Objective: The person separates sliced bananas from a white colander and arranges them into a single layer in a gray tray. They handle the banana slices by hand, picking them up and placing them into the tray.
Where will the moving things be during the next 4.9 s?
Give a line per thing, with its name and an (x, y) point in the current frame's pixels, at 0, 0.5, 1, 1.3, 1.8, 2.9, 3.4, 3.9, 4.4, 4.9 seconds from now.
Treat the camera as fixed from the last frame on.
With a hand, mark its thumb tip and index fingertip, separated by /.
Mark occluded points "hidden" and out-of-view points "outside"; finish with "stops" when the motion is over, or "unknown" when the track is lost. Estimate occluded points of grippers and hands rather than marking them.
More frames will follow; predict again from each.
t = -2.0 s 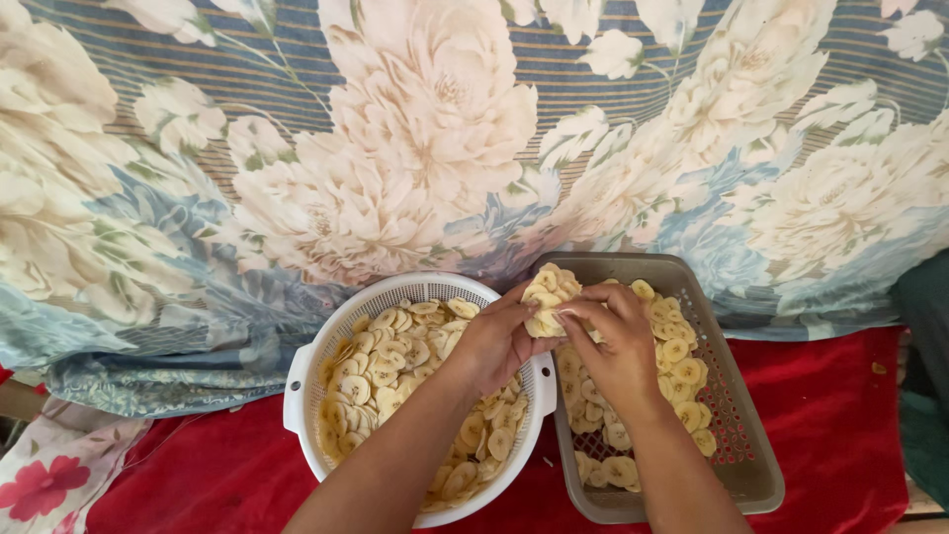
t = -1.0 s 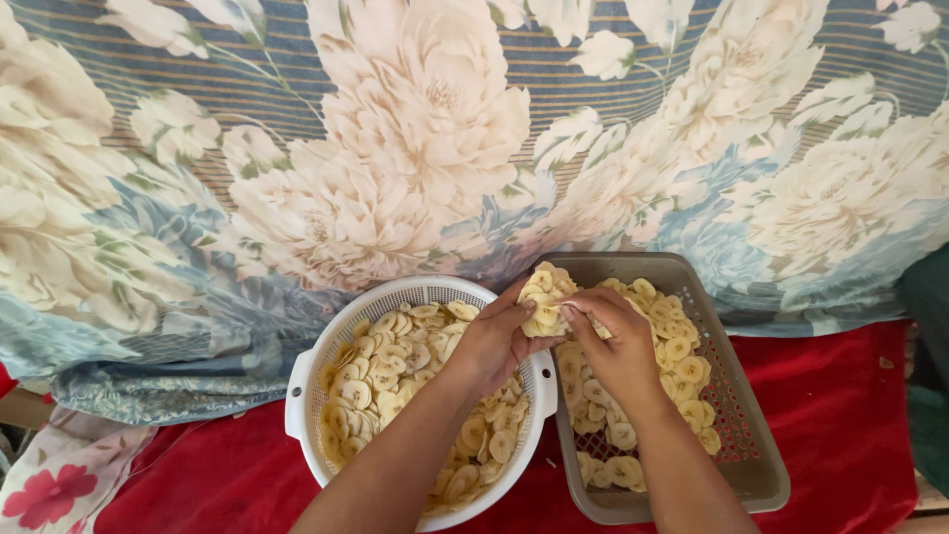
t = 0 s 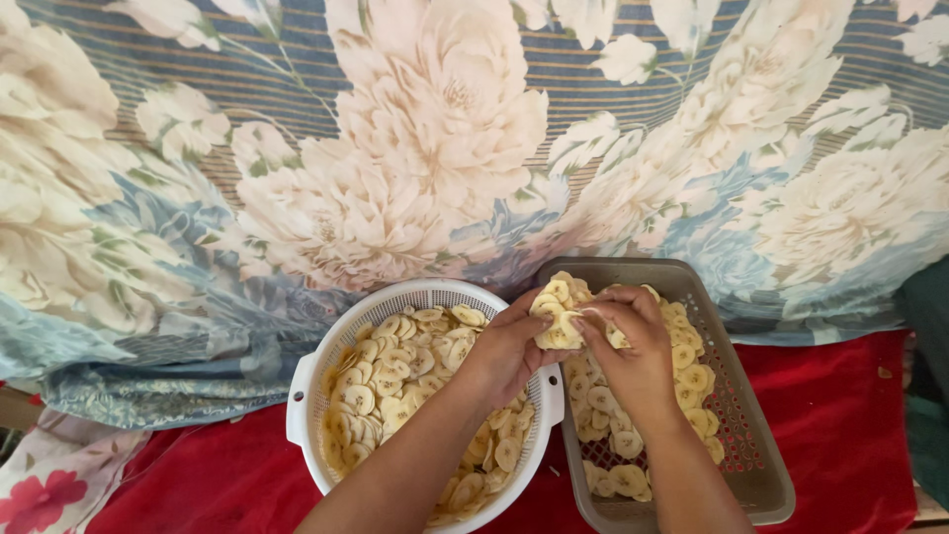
clump of banana slices: (560, 310) (561, 310) (572, 314) (566, 315) (569, 327) (580, 362) (583, 342) (576, 334) (579, 362) (572, 329)
left hand: (544, 315)/(563, 290) (544, 310)/(567, 287) (553, 333)/(565, 291) (554, 327)/(572, 298) (557, 327)/(582, 311) (564, 328)/(589, 325) (559, 314)/(587, 318) (551, 307)/(579, 314) (570, 343)/(594, 327) (560, 316)/(575, 306)
right hand: (580, 325)/(585, 307) (577, 325)/(583, 306) (698, 288)/(707, 289) (578, 340)/(573, 316) (579, 332)/(568, 310) (577, 330)/(574, 313) (683, 285)/(691, 290) (676, 297)/(699, 296) (577, 333)/(574, 315) (626, 303)/(637, 293)

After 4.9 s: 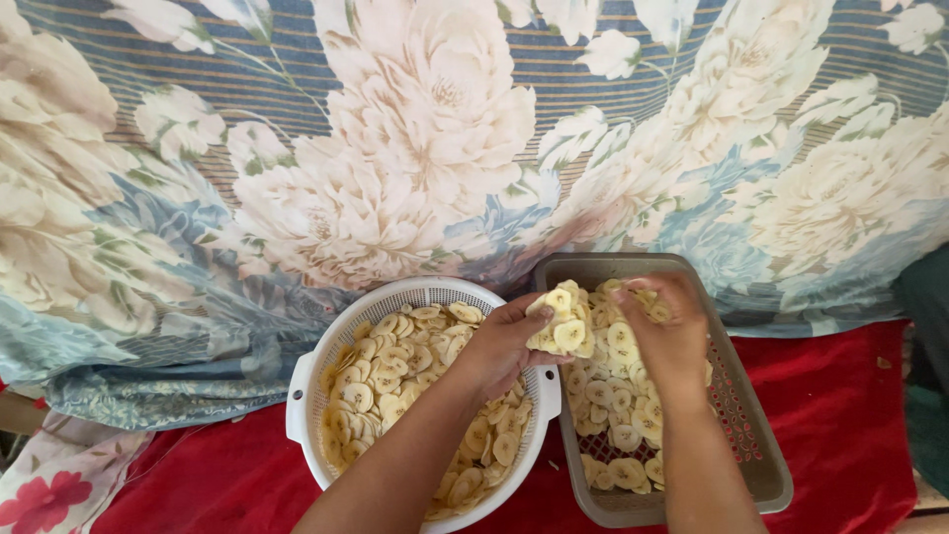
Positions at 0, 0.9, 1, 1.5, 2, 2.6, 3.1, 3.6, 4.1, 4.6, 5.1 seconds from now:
clump of banana slices: (562, 322) (557, 315) (559, 313) (550, 308) (551, 313) (558, 323) (561, 327) (564, 331) (560, 322) (542, 300) (533, 294)
left hand: (550, 309)/(565, 299) (554, 314)/(559, 296) (559, 317)/(567, 297) (547, 311)/(547, 285) (563, 323)/(563, 299) (550, 310)/(562, 301) (551, 317)/(561, 306) (554, 323)/(565, 309) (554, 329)/(560, 299) (542, 317)/(547, 277) (538, 315)/(539, 280)
right hand: (614, 295)/(624, 285) (618, 296)/(621, 287) (602, 302)/(606, 293) (660, 282)/(665, 280) (584, 316)/(587, 310) (587, 320)/(585, 298) (628, 290)/(623, 280) (589, 313)/(588, 293) (643, 289)/(652, 287) (574, 326)/(575, 303) (552, 334)/(553, 303)

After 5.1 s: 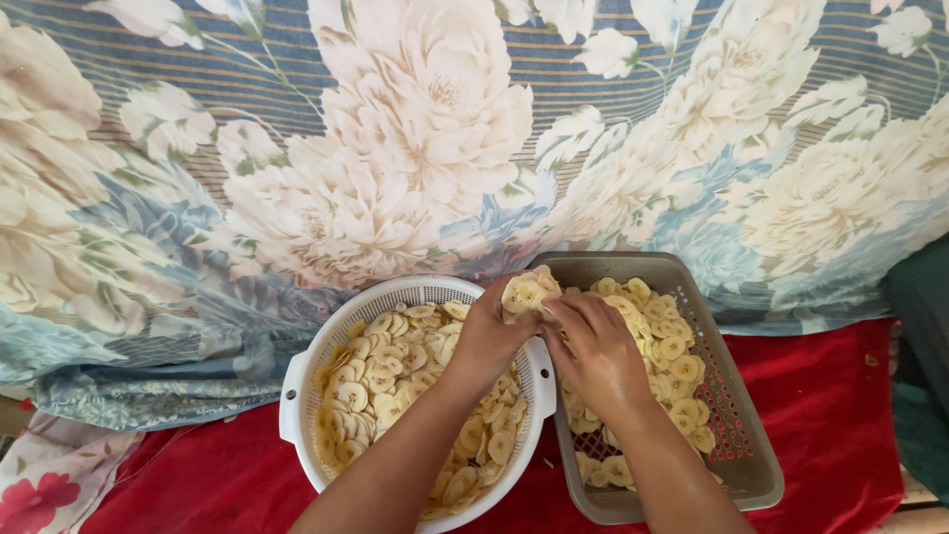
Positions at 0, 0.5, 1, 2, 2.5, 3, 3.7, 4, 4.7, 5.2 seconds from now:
clump of banana slices: (531, 292) (539, 302) (538, 300) (537, 302) (545, 309) (548, 305) (543, 304) (548, 310) (548, 314) (555, 321)
left hand: (536, 314)/(537, 279) (544, 308)/(542, 280) (536, 311)/(535, 278) (540, 310)/(543, 281) (543, 317)/(547, 286) (541, 323)/(543, 280) (538, 323)/(554, 280) (544, 332)/(560, 290) (537, 311)/(555, 294) (542, 317)/(558, 300)
right hand: (550, 333)/(551, 302) (589, 299)/(587, 285) (564, 319)/(574, 297) (560, 325)/(558, 302) (585, 310)/(580, 289) (590, 317)/(586, 296) (566, 342)/(553, 316) (572, 328)/(561, 308) (570, 329)/(565, 306) (606, 297)/(605, 283)

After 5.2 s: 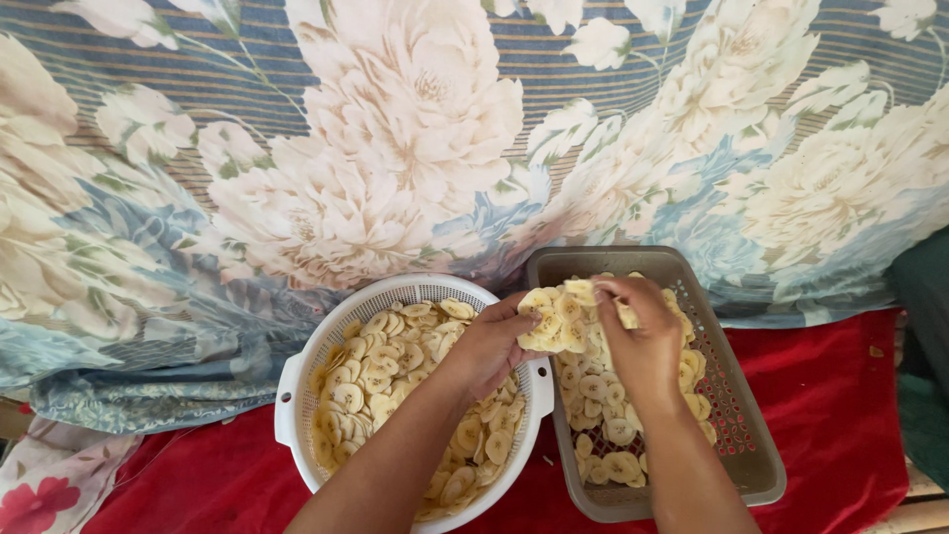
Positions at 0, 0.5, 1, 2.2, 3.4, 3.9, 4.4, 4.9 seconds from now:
clump of banana slices: (550, 319) (546, 312) (535, 313) (541, 318) (542, 314) (532, 301) (530, 300) (537, 308)
left hand: (536, 314)/(552, 298) (533, 307)/(546, 289) (544, 316)/(548, 298) (541, 315)/(547, 302) (537, 313)/(546, 296) (534, 306)/(531, 279) (532, 314)/(530, 278) (525, 306)/(543, 281)
right hand: (600, 294)/(599, 279) (611, 291)/(612, 277) (559, 321)/(557, 298) (586, 303)/(580, 282) (592, 302)/(588, 278) (587, 313)/(584, 291) (593, 302)/(592, 291) (558, 324)/(562, 298)

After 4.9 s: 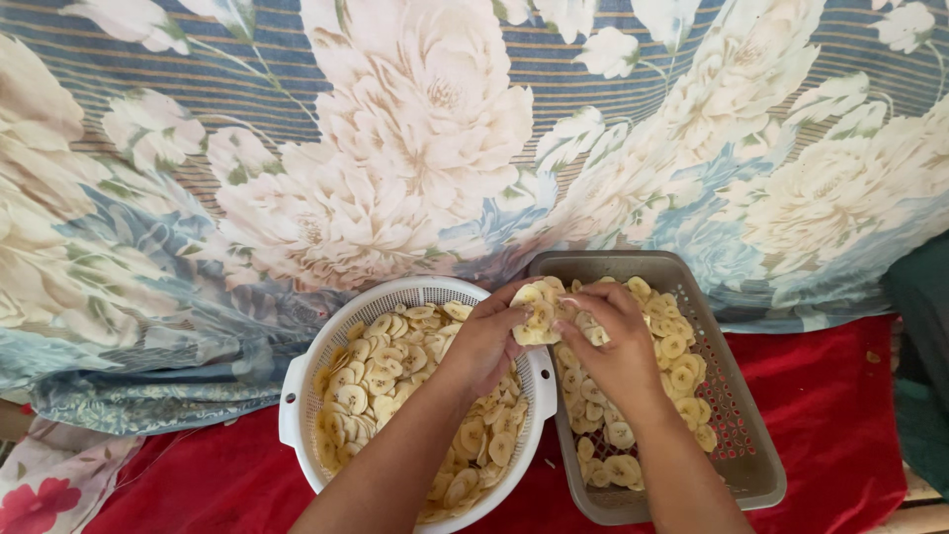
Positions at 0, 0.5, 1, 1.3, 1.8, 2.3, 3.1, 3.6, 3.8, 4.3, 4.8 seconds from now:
left hand: (527, 308)/(545, 283) (531, 314)/(556, 300) (531, 314)/(555, 299) (512, 294)/(537, 281) (540, 318)/(541, 275) (539, 326)/(541, 288) (528, 307)/(536, 284) (529, 313)/(532, 287) (533, 314)/(538, 288) (539, 323)/(537, 290) (543, 326)/(539, 290)
right hand: (560, 326)/(565, 299) (548, 337)/(566, 312) (549, 340)/(566, 324) (590, 315)/(601, 310) (558, 331)/(558, 303) (574, 317)/(572, 298) (556, 335)/(549, 318) (647, 287)/(648, 274) (591, 312)/(589, 297) (566, 331)/(559, 313) (568, 320)/(561, 303)

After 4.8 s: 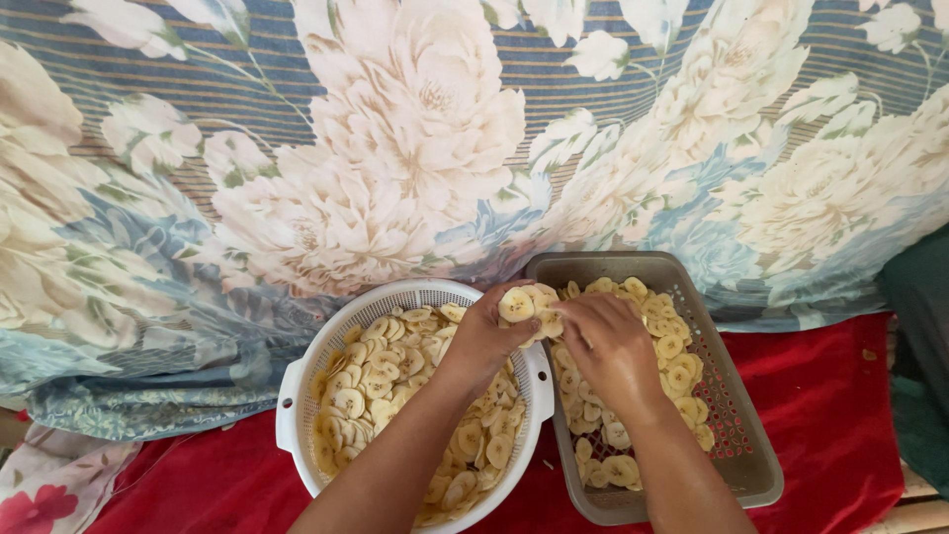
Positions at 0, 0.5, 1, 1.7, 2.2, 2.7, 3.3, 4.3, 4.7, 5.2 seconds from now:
clump of banana slices: (529, 310) (536, 310) (525, 309) (549, 325) (536, 313) (545, 313) (544, 322) (544, 318) (539, 314) (564, 322)
left hand: (540, 324)/(536, 288) (537, 318)/(542, 289) (521, 313)/(528, 283) (550, 316)/(566, 304) (528, 309)/(544, 285) (537, 313)/(551, 292) (542, 317)/(558, 310) (533, 298)/(548, 302) (530, 297)/(545, 290) (550, 340)/(560, 297)
right hand: (564, 318)/(558, 301) (641, 282)/(642, 269) (565, 329)/(552, 312) (593, 304)/(592, 285) (626, 291)/(624, 274) (670, 274)/(682, 260) (564, 319)/(560, 301) (582, 314)/(584, 306) (645, 281)/(653, 278) (589, 308)/(586, 290)

